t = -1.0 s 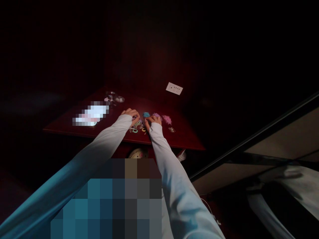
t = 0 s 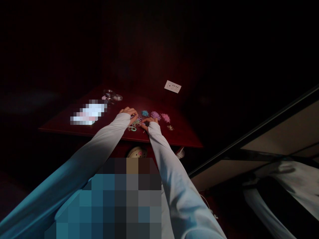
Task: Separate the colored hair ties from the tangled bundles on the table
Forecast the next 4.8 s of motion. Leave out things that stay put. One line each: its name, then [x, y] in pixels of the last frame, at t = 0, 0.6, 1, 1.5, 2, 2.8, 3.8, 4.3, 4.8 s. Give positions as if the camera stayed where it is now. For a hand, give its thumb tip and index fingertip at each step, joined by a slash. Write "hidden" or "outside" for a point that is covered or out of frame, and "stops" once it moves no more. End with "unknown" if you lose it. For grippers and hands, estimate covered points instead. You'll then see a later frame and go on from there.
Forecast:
left hand: [136, 116]/[136, 118] [139, 119]/[142, 116] [141, 124]/[144, 120] [142, 120]/[141, 121] stops
right hand: [139, 123]/[140, 123] [141, 120]/[142, 122] [140, 119]/[142, 122] [139, 118]/[140, 123] [145, 116]/[142, 121] [142, 116]/[144, 122] [171, 122]/[170, 128] [171, 122]/[170, 125] [169, 124]/[168, 125]

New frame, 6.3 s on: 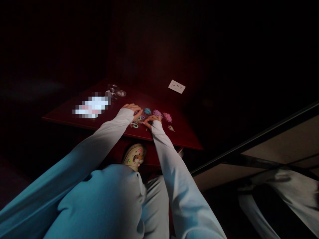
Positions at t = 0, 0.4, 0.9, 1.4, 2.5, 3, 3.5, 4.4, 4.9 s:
right hand: [140, 122]/[143, 123] [159, 116]/[159, 119] [172, 125]/[173, 128] [172, 127]/[173, 129] [168, 126]/[167, 126] [144, 122]/[144, 122] [144, 121]/[146, 124] [176, 122]/[175, 127] [173, 121]/[171, 125]

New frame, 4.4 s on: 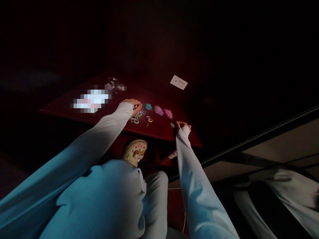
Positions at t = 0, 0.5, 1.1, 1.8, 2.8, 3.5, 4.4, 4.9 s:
thin yellow hair tie: [148, 124] [148, 124] [147, 125] [174, 123] hidden hidden hidden hidden
left hand: [141, 106]/[140, 109] [141, 106]/[140, 109] [141, 106]/[140, 110] [141, 106]/[140, 109] [140, 110]/[143, 106] [141, 109]/[143, 107] [140, 110]/[142, 110] [145, 116]/[143, 113]
right hand: [178, 119]/[176, 124] [175, 118]/[172, 121] [145, 123]/[147, 123] [174, 118]/[175, 124] [138, 116]/[140, 114] [137, 115]/[139, 116] [144, 112]/[145, 116] [145, 109]/[146, 114]

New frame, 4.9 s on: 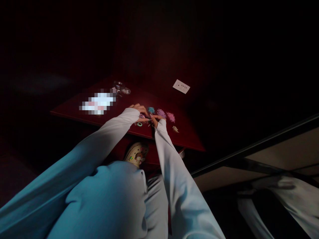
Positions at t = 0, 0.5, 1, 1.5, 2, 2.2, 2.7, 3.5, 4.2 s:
left hand: [147, 119]/[146, 116] [147, 117]/[146, 117] [146, 114]/[145, 116] [146, 114]/[144, 115] [145, 114]/[144, 115] [145, 114]/[144, 116] [145, 114]/[144, 115] stops
right hand: [148, 112]/[149, 117] [161, 114]/[161, 117] [178, 123]/[178, 128] [175, 124]/[175, 127] [180, 122]/[178, 129] [178, 123]/[176, 127] [175, 124]/[173, 126] [177, 123]/[173, 128] [178, 123]/[174, 127]

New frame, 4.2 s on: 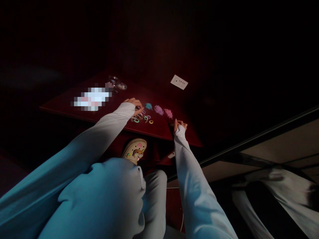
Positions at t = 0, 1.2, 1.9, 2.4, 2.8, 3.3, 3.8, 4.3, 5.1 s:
left hand: [141, 108]/[141, 110] [141, 107]/[140, 109] [141, 107]/[141, 109] [140, 106]/[141, 108] [141, 107]/[141, 109] [141, 107]/[141, 109] [141, 107]/[141, 109] [140, 106]/[140, 109] [142, 116]/[145, 115]
right hand: [175, 119]/[172, 123] [138, 116]/[140, 118] [155, 113]/[155, 116] [174, 122]/[175, 125] [174, 123]/[175, 126] [175, 122]/[175, 126] [179, 121]/[177, 126] [178, 121]/[176, 125] [145, 115]/[146, 114]

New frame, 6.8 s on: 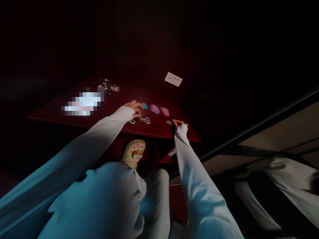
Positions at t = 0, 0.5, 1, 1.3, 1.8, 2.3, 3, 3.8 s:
left hand: [140, 115]/[139, 115] [140, 114]/[139, 114] [141, 110]/[140, 110] [140, 107]/[140, 109] [140, 111]/[140, 112] [140, 111]/[139, 112] [144, 121]/[144, 118] [137, 106]/[136, 106]
right hand: [173, 118]/[173, 122] [144, 115]/[146, 114] [142, 109]/[141, 112] [149, 110]/[148, 113] [175, 116]/[173, 121] [175, 118]/[173, 122] [150, 121]/[150, 119] [140, 111]/[142, 114]

